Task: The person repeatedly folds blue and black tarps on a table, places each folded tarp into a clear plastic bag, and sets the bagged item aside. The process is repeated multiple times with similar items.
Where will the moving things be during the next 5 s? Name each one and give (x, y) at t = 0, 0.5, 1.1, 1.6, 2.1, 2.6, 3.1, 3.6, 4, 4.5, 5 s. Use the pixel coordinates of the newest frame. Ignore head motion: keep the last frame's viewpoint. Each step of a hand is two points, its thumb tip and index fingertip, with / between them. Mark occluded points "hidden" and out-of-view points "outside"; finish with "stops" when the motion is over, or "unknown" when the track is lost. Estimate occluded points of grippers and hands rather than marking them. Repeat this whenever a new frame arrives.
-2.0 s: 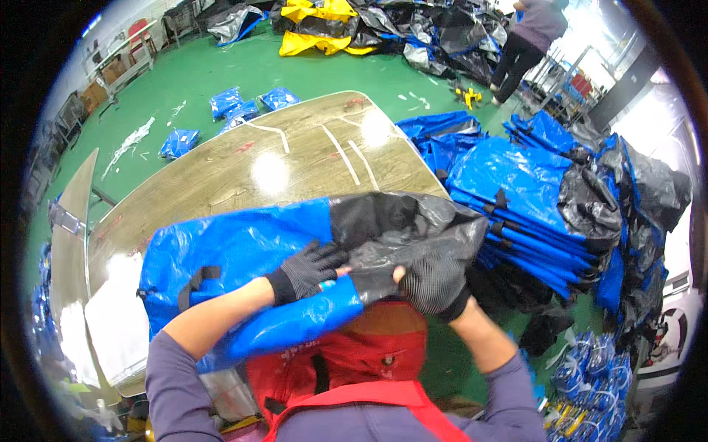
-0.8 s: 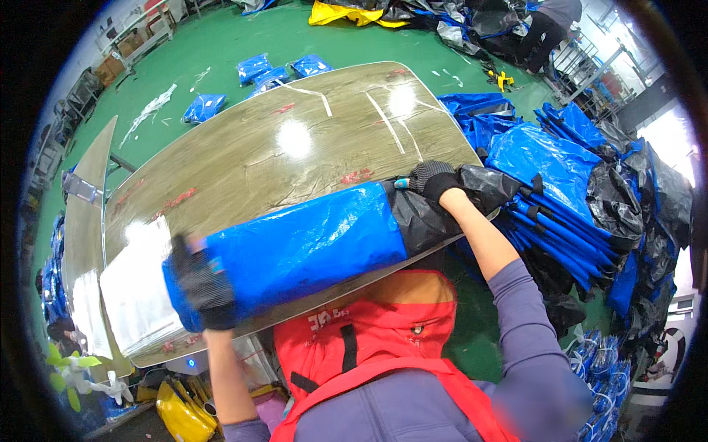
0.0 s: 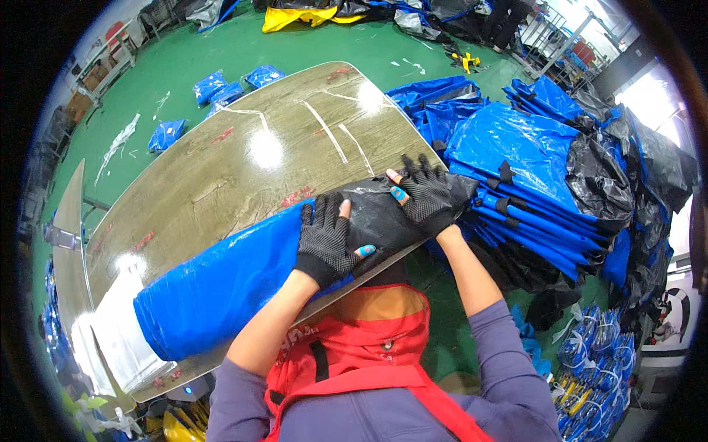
blue and black tarp: (297, 256) (271, 278) (262, 303) (266, 308) (283, 251) (304, 248) (310, 265) (293, 249) (304, 244) (327, 260) (326, 280)
clear plastic bag: hidden hidden hidden hidden hidden hidden hidden (125, 338) (126, 333) (182, 288) (188, 291)
left hand: (364, 253)/(339, 205) (372, 244)/(368, 220) (284, 294)/(269, 262) (205, 378)/(185, 375) (262, 297)/(251, 264) (334, 273)/(329, 230) (304, 216)/(309, 188) (267, 297)/(258, 290) (141, 318)/(139, 317) (238, 293)/(230, 291) (229, 286)/(225, 282)
right hand: (401, 192)/(405, 168) (349, 247)/(344, 213) (284, 318)/(275, 278) (251, 314)/(239, 283) (278, 314)/(264, 302) (321, 316)/(312, 289) (348, 293)/(328, 252) (330, 257)/(326, 240) (342, 246)/(340, 233) (370, 247)/(366, 230) (368, 264)/(360, 244)

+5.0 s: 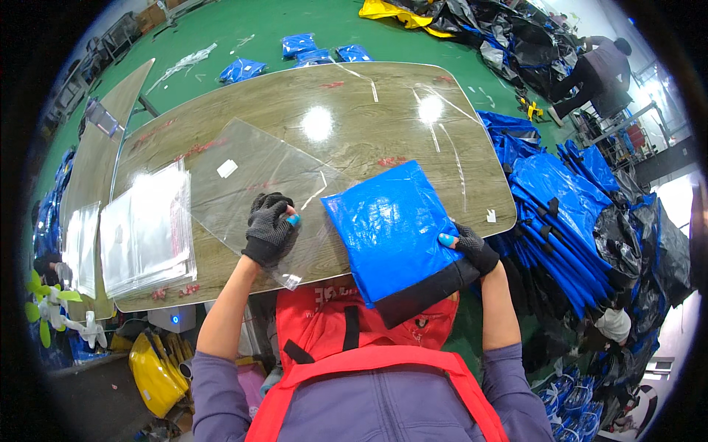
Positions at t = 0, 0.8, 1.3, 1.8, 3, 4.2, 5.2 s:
blue and black tarp: (396, 241) (324, 283) (326, 282) (319, 284) (365, 297) (371, 287) (349, 296)
clear plastic bag: (265, 199) (287, 200) (306, 189) (314, 188) (377, 219) (393, 221) (353, 268)
left hand: (294, 218)/(290, 212) (293, 253)/(292, 248) (298, 255)/(295, 238) (255, 241)/(251, 230) (328, 296)/(320, 270) (327, 319)/(317, 280) (301, 299)/(300, 277)
right hand: (444, 235)/(434, 221) (355, 188)/(361, 188) (359, 202)/(354, 209) (366, 232)/(369, 232) (402, 284)/(399, 264) (406, 315)/(392, 285) (396, 295)/(394, 269)

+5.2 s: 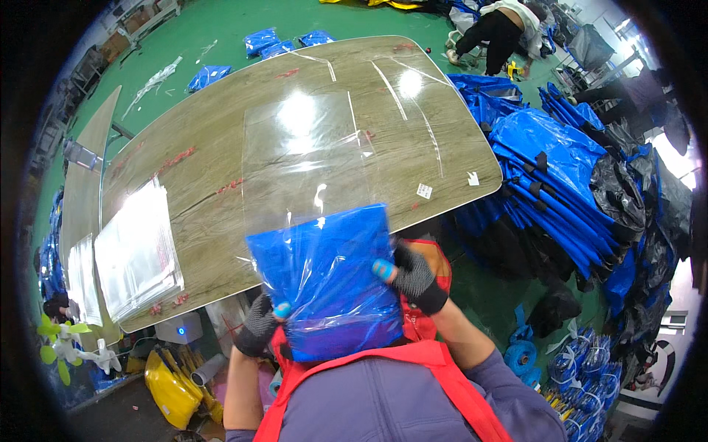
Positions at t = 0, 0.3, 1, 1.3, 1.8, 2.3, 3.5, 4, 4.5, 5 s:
blue and black tarp: (327, 283) (324, 282) (319, 281) (357, 295) (326, 259) (326, 271) (338, 267) (336, 261) stops
clear plastic bag: (319, 254) (313, 260) (319, 281) (357, 295) (326, 259) (327, 268) (332, 246) stops
left hand: (280, 293)/(281, 270) (286, 299)/(284, 279) (287, 293)/(288, 277) (292, 291)/(292, 267) (268, 222)/(260, 193) (253, 239)/(254, 229) (252, 198)/(250, 196) (251, 187)/(270, 185) (266, 187)/(275, 180) (263, 185)/(276, 178)
right hand: (372, 277)/(371, 249) (368, 272)/(361, 248) (359, 286)/(349, 265) (392, 210)/(364, 202) (364, 219)/(375, 186) (376, 219)/(367, 212) (359, 183)/(348, 188) (383, 152)/(373, 159) (278, 180)/(277, 168) (290, 183)/(285, 171)

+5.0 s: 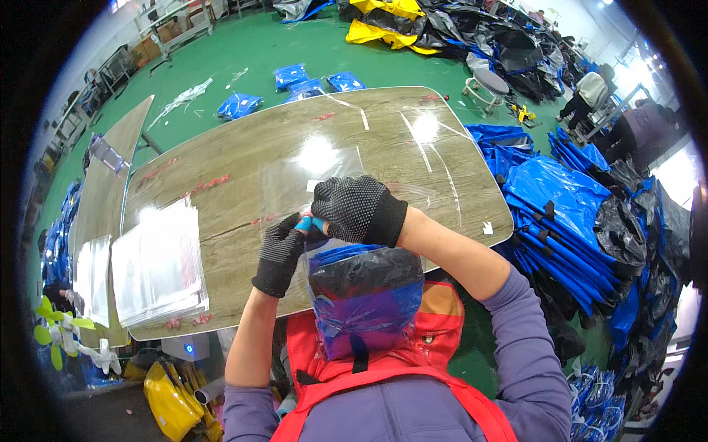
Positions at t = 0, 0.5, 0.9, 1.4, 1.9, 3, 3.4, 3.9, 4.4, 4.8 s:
clear plastic bag: (365, 285) (361, 282) (361, 283) (355, 287) (364, 309) hidden hidden hidden hidden hidden
blue and black tarp: (570, 204) (570, 204) (570, 204) (570, 204) (570, 204) (424, 223) (389, 231) (376, 208) (335, 223) (335, 215)
left hand: (306, 223)/(315, 217) (298, 224)/(316, 218) (287, 224)/(303, 220) (267, 242)/(286, 238) (303, 262)/(293, 233) (324, 117)/(332, 123) (257, 183)/(251, 180) (214, 203)/(209, 199) (365, 241)/(369, 202) (436, 270)/(447, 241)
right hand: (331, 224)/(327, 213) (344, 186)/(340, 176) (385, 140)/(385, 133) (407, 202)/(387, 199) (388, 274)/(380, 247) (347, 369)/(333, 357) (279, 311)/(262, 294) (366, 235)/(380, 205) (452, 171)/(474, 148) (464, 127)/(473, 115)

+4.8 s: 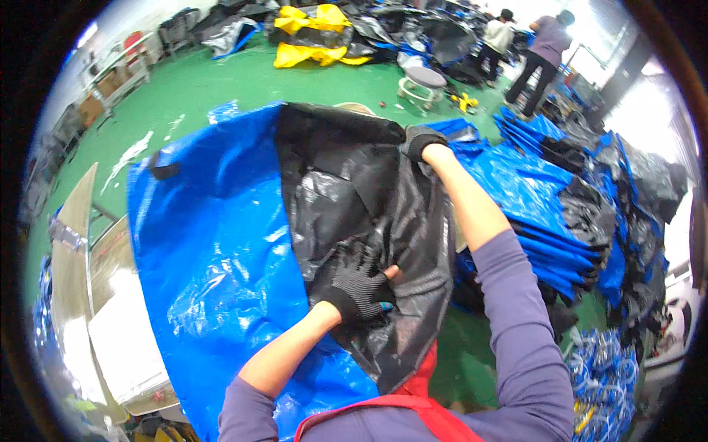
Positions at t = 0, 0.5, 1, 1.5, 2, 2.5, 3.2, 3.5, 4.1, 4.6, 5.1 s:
blue and black tarp: (288, 254) (296, 263) (303, 288) (296, 292) (302, 283) (280, 269) (295, 285) (297, 288) (290, 279) (277, 291) (291, 275)
left hand: (388, 303)/(395, 269) (306, 238)/(306, 214) (188, 248)/(181, 227) (303, 241)/(297, 206) (388, 284)/(398, 248) (241, 328)/(234, 296) (259, 273)/(270, 252) (339, 256)/(340, 217) (236, 356)/(235, 323) (178, 399)/(169, 391) (192, 316)/(182, 301)
right hand: (393, 140)/(402, 123) (313, 174)/(308, 163) (338, 244)/(336, 232) (364, 243)/(364, 209) (401, 311)/(399, 303) (363, 234)/(370, 229) (378, 209)/(369, 178) (391, 254)/(373, 232) (360, 251)/(361, 239) (358, 247)/(366, 240) (361, 254)/(373, 243)

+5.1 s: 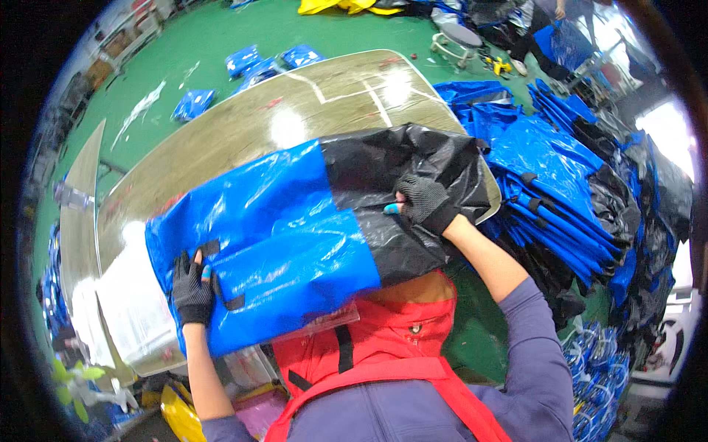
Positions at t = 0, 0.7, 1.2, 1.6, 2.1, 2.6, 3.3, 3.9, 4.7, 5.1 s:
blue and black tarp: (315, 227) (328, 222) (328, 226) (320, 239) (329, 227) (336, 220) (343, 217) (297, 229) (285, 242) (285, 239)
left hand: (203, 269)/(193, 253) (334, 230)/(344, 206) (327, 257)/(338, 238) (167, 322)/(174, 311) (187, 278)/(185, 295) (319, 244)/(309, 202) (380, 225)/(365, 180) (405, 216)/(400, 184) (307, 240)/(292, 206) (182, 279)/(168, 272)
right hand: (390, 208)/(404, 197) (406, 271)/(399, 246) (369, 173)/(377, 168) (376, 163)/(391, 161) (387, 156)/(403, 159) (364, 186)/(361, 162) (443, 170)/(443, 150) (405, 207)/(414, 170) (308, 231)/(316, 190) (254, 245)/(255, 209)

